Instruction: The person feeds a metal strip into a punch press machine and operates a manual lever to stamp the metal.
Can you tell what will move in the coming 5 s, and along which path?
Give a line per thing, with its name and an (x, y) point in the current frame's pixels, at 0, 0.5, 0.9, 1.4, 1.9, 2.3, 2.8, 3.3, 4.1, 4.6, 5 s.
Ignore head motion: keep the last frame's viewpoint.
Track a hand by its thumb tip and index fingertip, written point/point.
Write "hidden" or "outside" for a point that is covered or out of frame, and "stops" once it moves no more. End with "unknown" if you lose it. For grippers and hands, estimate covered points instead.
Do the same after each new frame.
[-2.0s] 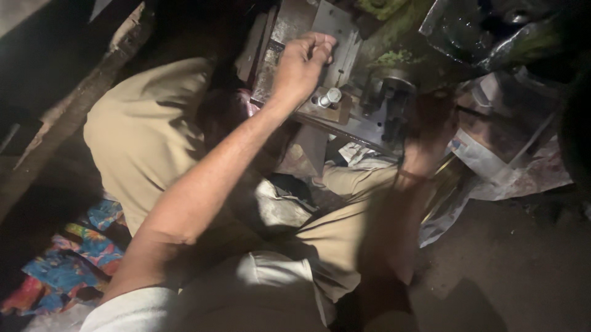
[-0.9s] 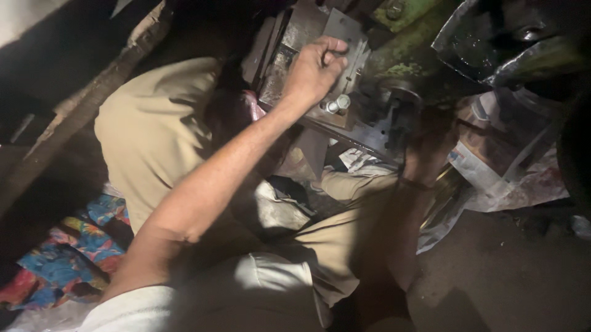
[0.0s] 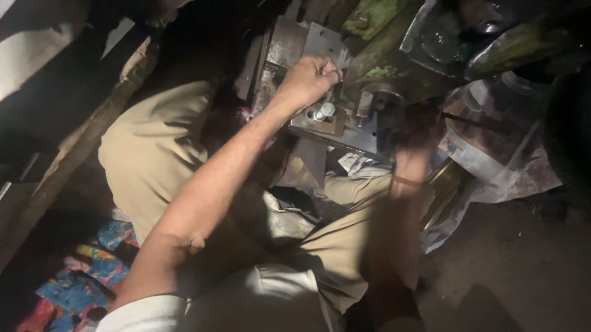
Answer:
right hand: (432, 103)/(420, 102) (452, 111)/(438, 108) (421, 105)/(427, 101) (440, 103)/(431, 88) (414, 116)/(421, 105) (430, 110)/(431, 102) (417, 104)/(419, 97) (444, 104)/(435, 86) (421, 103)/(433, 91) (448, 108)/(436, 86) (445, 105)/(436, 81)

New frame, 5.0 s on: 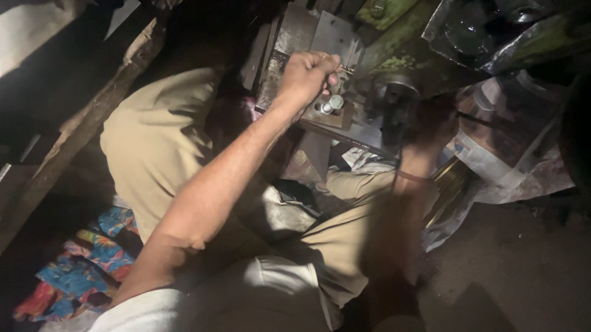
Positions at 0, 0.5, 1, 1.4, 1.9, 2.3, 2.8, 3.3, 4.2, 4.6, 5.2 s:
long thin brass strip: (461, 114) (460, 117) (456, 119) (455, 118) (340, 69) (340, 71) (424, 110) (423, 113) (423, 111) (420, 109) (348, 61)
left hand: (337, 58)/(338, 71) (332, 57)/(332, 72) (336, 59)/(334, 76) (337, 60)/(337, 78) (332, 57)/(337, 71) (335, 60)/(338, 76) (348, 63)/(349, 78) (349, 63)/(350, 78) (351, 62)/(346, 81) (350, 62)/(344, 82) (351, 55)/(348, 73)
right hand: (454, 99)/(445, 74) (449, 108)/(439, 106) (449, 110)/(439, 97) (453, 106)/(440, 89) (458, 115)/(440, 98) (449, 119)/(438, 102) (449, 120)/(436, 107) (447, 121)/(437, 115) (454, 126)/(434, 114) (448, 124)/(430, 110) (457, 127)/(447, 108)

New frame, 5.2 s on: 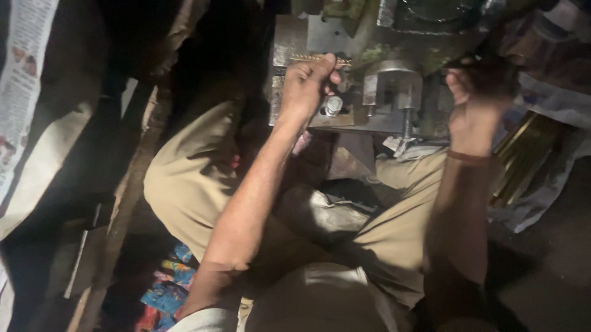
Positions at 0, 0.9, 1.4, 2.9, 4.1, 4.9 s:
long thin brass strip: (342, 62) (456, 65) (457, 66) (339, 58) (326, 57) (321, 54)
left hand: (332, 57)/(340, 74) (344, 55)/(349, 72) (337, 55)/(344, 71) (340, 54)/(346, 70) (344, 56)/(351, 71) (336, 52)/(346, 66)
right hand: (513, 65)/(489, 49) (510, 59)/(483, 61) (515, 60)/(486, 60) (507, 58)/(478, 61) (505, 58)/(476, 61) (501, 56)/(479, 59)

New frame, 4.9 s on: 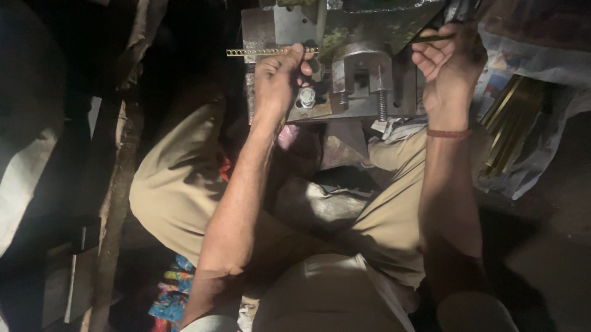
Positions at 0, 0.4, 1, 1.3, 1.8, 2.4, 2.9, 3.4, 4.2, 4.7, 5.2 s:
long thin brass strip: (286, 51) (284, 50) (290, 54) (288, 54) (284, 55) (287, 51) (286, 54) (282, 55) (280, 58) (277, 59) (274, 59)
right hand: (468, 24)/(447, 31) (472, 26)/(445, 32) (466, 22)/(439, 32) (467, 21)/(442, 30) (460, 22)/(435, 33) (457, 22)/(434, 31) (455, 25)/(435, 32) (454, 25)/(430, 34) (440, 29)/(423, 37) (441, 33)/(426, 38) (432, 35)/(420, 42)

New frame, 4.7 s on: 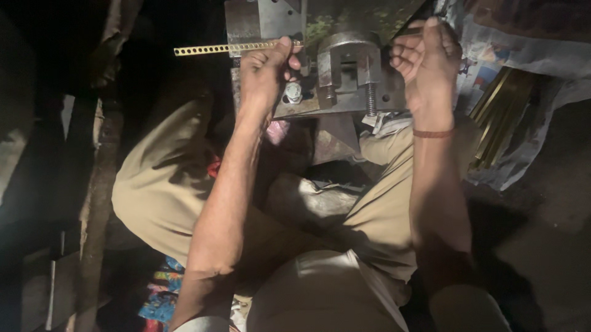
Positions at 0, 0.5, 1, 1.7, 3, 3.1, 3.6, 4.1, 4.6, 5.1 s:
long thin brass strip: (264, 45) (261, 46) (254, 45) (248, 50) (244, 56) (242, 57) (238, 58) (236, 58) (230, 57) (234, 42)
left hand: (287, 40)/(300, 53) (284, 42)/(297, 54) (282, 41)/(293, 58) (265, 41)/(279, 58) (258, 49)/(271, 67) (258, 50)/(272, 68) (256, 51)/(271, 64) (266, 52)/(278, 64) (266, 50)/(276, 56) (276, 38)/(287, 50)
right hand: (433, 22)/(418, 28) (425, 24)/(412, 31) (413, 25)/(407, 27) (402, 28)/(407, 13) (400, 49)/(423, 20) (396, 52)/(412, 21) (381, 36)/(386, 23) (374, 38)/(387, 8) (369, 37)/(381, 15) (375, 41)/(374, 48)

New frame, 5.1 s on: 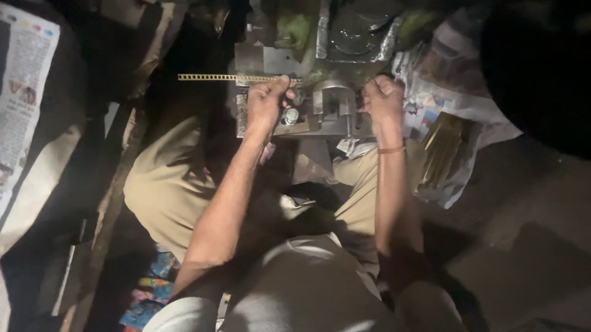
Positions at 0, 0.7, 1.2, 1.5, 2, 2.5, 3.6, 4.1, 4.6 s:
long thin brass strip: (253, 78) (245, 77) (243, 78) (241, 78) (239, 73) (235, 72) (231, 71) (229, 69) (222, 70)
left hand: (286, 78)/(294, 87) (294, 76)/(299, 92) (293, 76)/(298, 89) (291, 76)/(297, 88) (290, 72)/(295, 89) (295, 74)/(298, 92) (289, 69)/(297, 80) (299, 71)/(303, 90) (293, 69)/(299, 79)
right hand: (368, 83)/(367, 88) (371, 82)/(377, 92) (373, 80)/(379, 93) (373, 82)/(374, 85) (371, 80)/(377, 86) (370, 83)/(376, 89) (372, 81)/(375, 77) (372, 83)/(368, 84) (374, 79)/(376, 76)

